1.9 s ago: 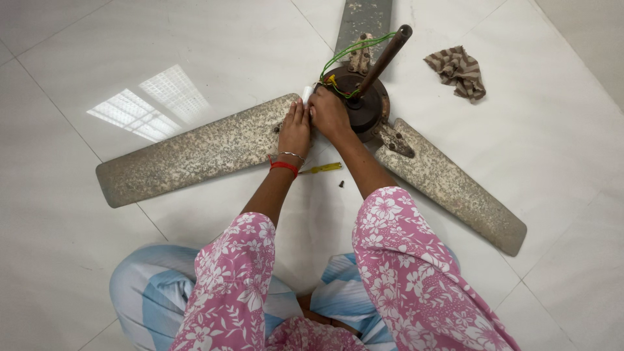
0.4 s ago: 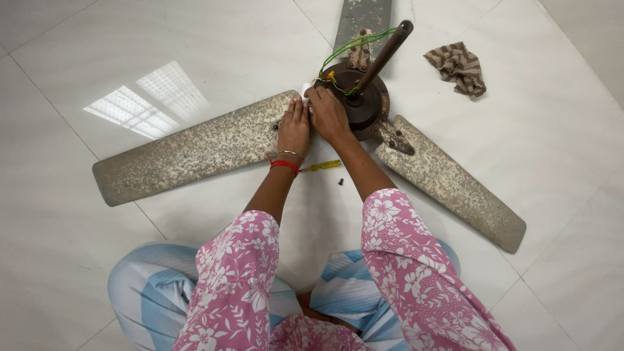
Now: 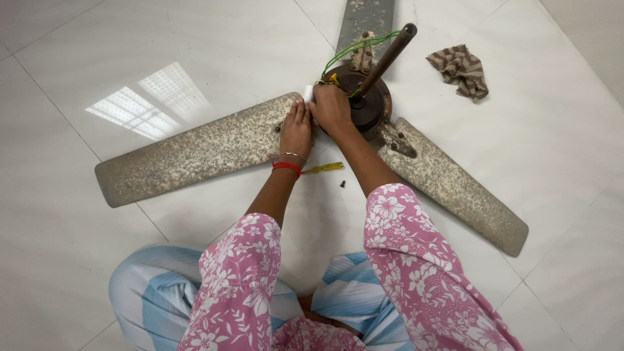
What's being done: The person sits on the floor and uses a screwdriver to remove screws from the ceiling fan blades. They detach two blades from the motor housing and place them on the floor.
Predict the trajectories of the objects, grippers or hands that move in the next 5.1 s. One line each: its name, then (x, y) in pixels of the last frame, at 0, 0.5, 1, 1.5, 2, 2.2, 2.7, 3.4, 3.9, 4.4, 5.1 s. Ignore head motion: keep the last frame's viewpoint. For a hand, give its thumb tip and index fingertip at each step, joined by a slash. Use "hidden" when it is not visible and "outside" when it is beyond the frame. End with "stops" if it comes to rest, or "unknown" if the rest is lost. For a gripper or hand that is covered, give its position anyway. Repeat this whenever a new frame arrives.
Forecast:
speckled metal fan blade: (199, 153) (199, 155) (198, 154) (197, 154) (199, 155) (198, 154) (201, 154) (211, 161) (211, 161) (211, 161) (217, 158)
small dark screw: hidden hidden hidden hidden hidden hidden hidden (324, 129) (344, 191) (342, 196) (340, 204)
left hand: (307, 121)/(306, 104) (305, 123)/(306, 105) (304, 124)/(305, 104) (306, 122)/(306, 105) (305, 123)/(305, 106) (305, 123)/(306, 105) (310, 124)/(306, 106) (320, 136)/(321, 123) (341, 191)/(343, 188) (335, 189)/(330, 173) (249, 179)/(236, 149)
right hand: (313, 103)/(318, 99) (311, 109)/(307, 103) (313, 110)/(307, 105) (313, 106)/(315, 103) (311, 109)/(315, 102) (312, 107)/(319, 105) (314, 92)/(308, 92) (325, 129)/(324, 124) (347, 189)/(347, 186) (344, 187)/(347, 179) (271, 166)/(257, 136)

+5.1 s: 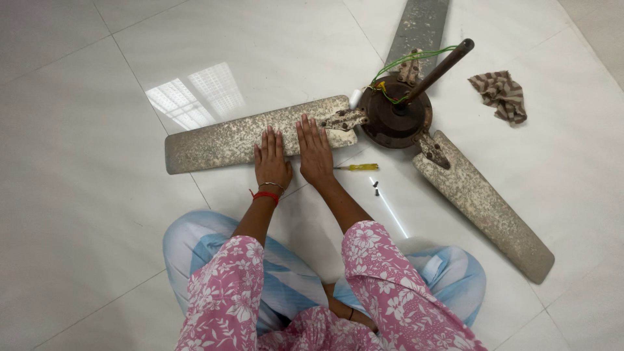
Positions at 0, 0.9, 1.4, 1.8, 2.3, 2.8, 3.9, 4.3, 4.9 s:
speckled metal fan blade: (260, 137) (246, 139) (210, 136) (199, 140) (205, 140) (214, 149) (235, 144) stops
brown ceiling fan motor with downrod: (396, 111) (396, 111) (396, 111) (396, 111) (396, 111) (396, 111) (396, 111) (413, 111) (415, 102)
left hand: (287, 162)/(278, 131) (271, 146)/(277, 124) (237, 143)/(243, 117) (228, 143)/(231, 117) (222, 148)/(239, 122) (229, 167)/(245, 130) (355, 165)/(357, 142) (390, 154)/(390, 126) (390, 145)/(389, 117)
right hand: (309, 151)/(300, 120) (295, 138)/(288, 117) (263, 132)/(251, 113) (254, 131)/(240, 112) (260, 135)/(240, 112) (265, 143)/(251, 125) (361, 165)/(361, 147) (407, 152)/(424, 129) (398, 142)/(418, 118)

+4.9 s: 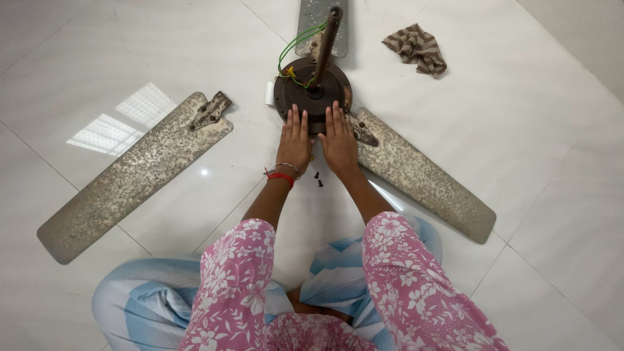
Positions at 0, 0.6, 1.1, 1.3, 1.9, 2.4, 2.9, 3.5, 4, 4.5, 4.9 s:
left hand: (312, 139)/(303, 111) (307, 132)/(296, 104) (307, 134)/(295, 109) (309, 144)/(301, 122) (303, 168)/(301, 147) (344, 145)/(342, 123) (345, 146)/(343, 125) (347, 146)/(343, 126) (348, 145)/(337, 121) (349, 146)/(338, 122) (351, 148)/(341, 123)
right hand: (318, 134)/(330, 107) (310, 131)/(324, 104) (310, 131)/(325, 105) (311, 139)/(325, 114) (308, 165)/(305, 149) (357, 132)/(355, 125) (334, 110)/(338, 106) (338, 109)/(336, 104) (335, 108)/(336, 107) (332, 108)/(335, 104) (336, 107)/(338, 110)

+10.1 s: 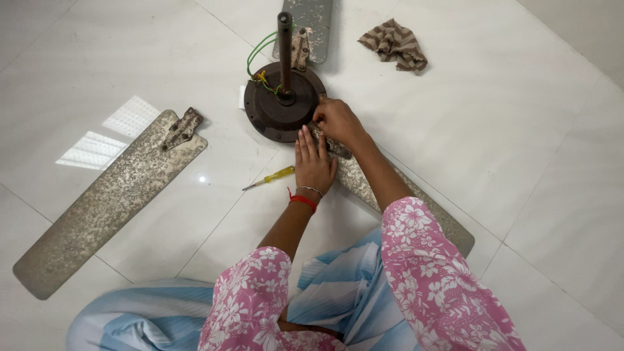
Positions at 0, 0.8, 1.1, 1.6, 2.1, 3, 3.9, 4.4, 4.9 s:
small dark screw: hidden hidden hidden hidden hidden (310, 110) (295, 173) (292, 177) hidden
left hand: (335, 156)/(318, 132) (325, 149)/(313, 125) (326, 148)/(313, 125) (325, 148)/(312, 125) (327, 148)/(311, 121) (316, 144)/(306, 120) (292, 175)/(291, 171) (290, 183)/(290, 179) (309, 150)/(309, 145)
right hand: (321, 124)/(317, 120) (322, 109)/(316, 104) (318, 115)/(316, 113) (313, 116)/(318, 117) (316, 117)/(314, 116) (313, 112)/(309, 105) (298, 175)/(293, 168) (297, 181)/(292, 172) (328, 146)/(325, 144)

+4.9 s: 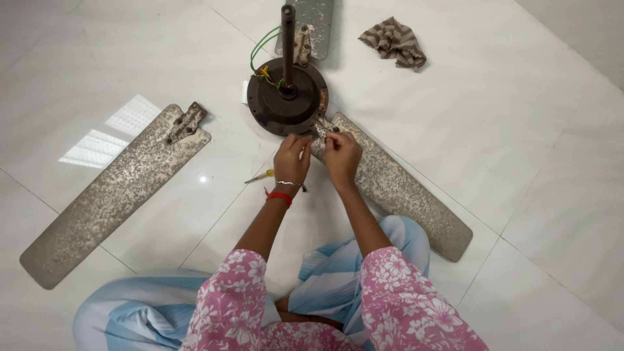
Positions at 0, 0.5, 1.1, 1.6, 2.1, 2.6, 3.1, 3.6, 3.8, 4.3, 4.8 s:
yellow-handled screwdriver: (265, 175) (265, 175) (265, 175) (265, 175) (266, 180) (283, 162) (312, 120) (311, 114) stops
left hand: (309, 144)/(309, 138) (318, 145)/(299, 125) (320, 146)/(304, 128) (317, 146)/(304, 126) (287, 174)/(289, 164) (291, 160)/(290, 149) (314, 106)/(314, 93) (314, 99)/(309, 90) (316, 98)/(308, 91) (317, 98)/(313, 87) (313, 98)/(307, 87)
right hand: (328, 139)/(326, 137) (312, 131)/(314, 126) (309, 131)/(314, 128) (313, 133)/(313, 130) (309, 143)/(305, 136) (300, 152)/(301, 143) (312, 103)/(316, 96) (311, 98)/(315, 88) stops

